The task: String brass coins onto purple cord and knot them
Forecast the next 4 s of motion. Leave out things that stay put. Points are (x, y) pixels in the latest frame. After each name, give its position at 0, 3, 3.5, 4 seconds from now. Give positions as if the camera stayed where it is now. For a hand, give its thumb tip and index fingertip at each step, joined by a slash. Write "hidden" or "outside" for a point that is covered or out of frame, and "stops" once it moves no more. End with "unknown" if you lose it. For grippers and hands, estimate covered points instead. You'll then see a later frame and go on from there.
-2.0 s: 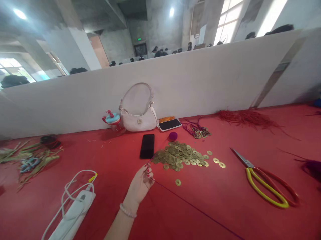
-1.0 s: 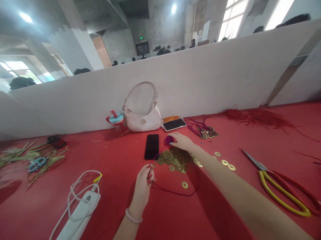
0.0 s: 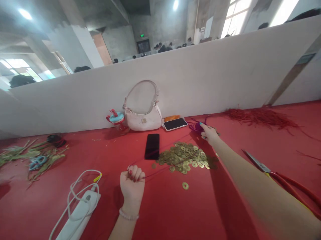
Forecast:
small ball of purple cord: (199, 127) (174, 137) stops
length of purple cord: (163, 168) (259, 209) (229, 219) (209, 214)
left hand: (132, 171)/(130, 175) (163, 149)/(163, 149) (146, 156)/(148, 152) (200, 212)/(200, 177)

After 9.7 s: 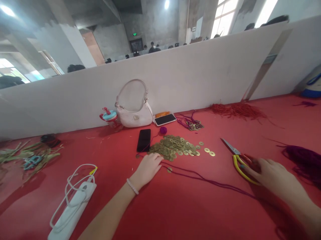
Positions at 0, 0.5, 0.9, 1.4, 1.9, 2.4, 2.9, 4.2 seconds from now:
length of purple cord: (213, 182) (210, 181) (212, 182) (212, 182) (211, 182) (210, 181) (213, 182) (206, 180)
yellow and red handled scissors: hidden (248, 171) (212, 179) (164, 189) (165, 193) (164, 189) hidden (164, 186)
left hand: (162, 165)/(164, 161) (154, 161)/(155, 162) (148, 160)/(149, 161) (148, 162)/(149, 163) (146, 160)/(148, 162) (148, 163)/(149, 164) stops

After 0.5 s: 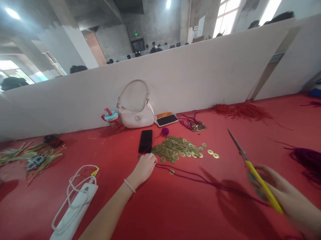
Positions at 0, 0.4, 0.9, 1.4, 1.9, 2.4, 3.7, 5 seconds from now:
yellow and red handled scissors: (254, 175) (216, 182) (166, 192) (167, 196) (167, 192) hidden (166, 189) (166, 189)
left hand: (156, 162)/(157, 164) (150, 162)/(151, 163) (150, 163)/(151, 165) (148, 162)/(150, 164) (149, 165)/(151, 165) stops

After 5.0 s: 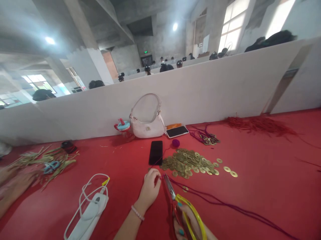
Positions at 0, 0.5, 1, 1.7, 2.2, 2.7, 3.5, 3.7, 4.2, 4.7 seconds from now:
length of purple cord: (227, 205) (225, 204) (224, 204) (225, 204) (225, 204) (225, 204) (227, 205) (227, 204) (234, 206) (232, 205)
yellow and red handled scissors: (181, 208) (180, 206) (179, 205) (184, 200) (234, 155) (242, 154) (242, 156) (238, 153) (242, 156) (242, 156)
left hand: (159, 178)/(161, 178) (159, 179)/(161, 179) (159, 179)/(162, 179) (159, 180)/(162, 179) (160, 180)/(162, 180) (149, 177)/(151, 179) (167, 174)/(165, 178) (167, 173)/(169, 176) (180, 181)/(181, 176) (183, 185)/(187, 186)

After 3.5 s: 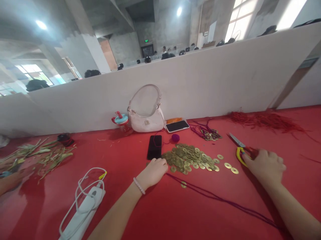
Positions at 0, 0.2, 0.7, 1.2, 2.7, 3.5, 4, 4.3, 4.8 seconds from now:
length of purple cord: (225, 200) (225, 200) (232, 202) (230, 201) (229, 201) (212, 194) (211, 195) (211, 195) (242, 207)
brass coin: hidden hidden hidden hidden hidden hidden (198, 160) (197, 160) (187, 170)
left hand: (165, 169)/(164, 173) (166, 169)/(167, 172) (178, 177)/(180, 172) (182, 181)/(186, 182) (178, 176)/(181, 177) (177, 172)/(178, 174) (177, 173)/(178, 175) (178, 173)/(179, 175) (180, 175)/(180, 176)
right hand: (243, 151)/(258, 151) (241, 149)/(248, 145) (186, 181)/(179, 177) (184, 179)/(181, 182) (187, 177)/(186, 179) (199, 163)/(194, 158) (203, 161)/(198, 159) (201, 162)/(198, 162) (188, 172)/(193, 174)

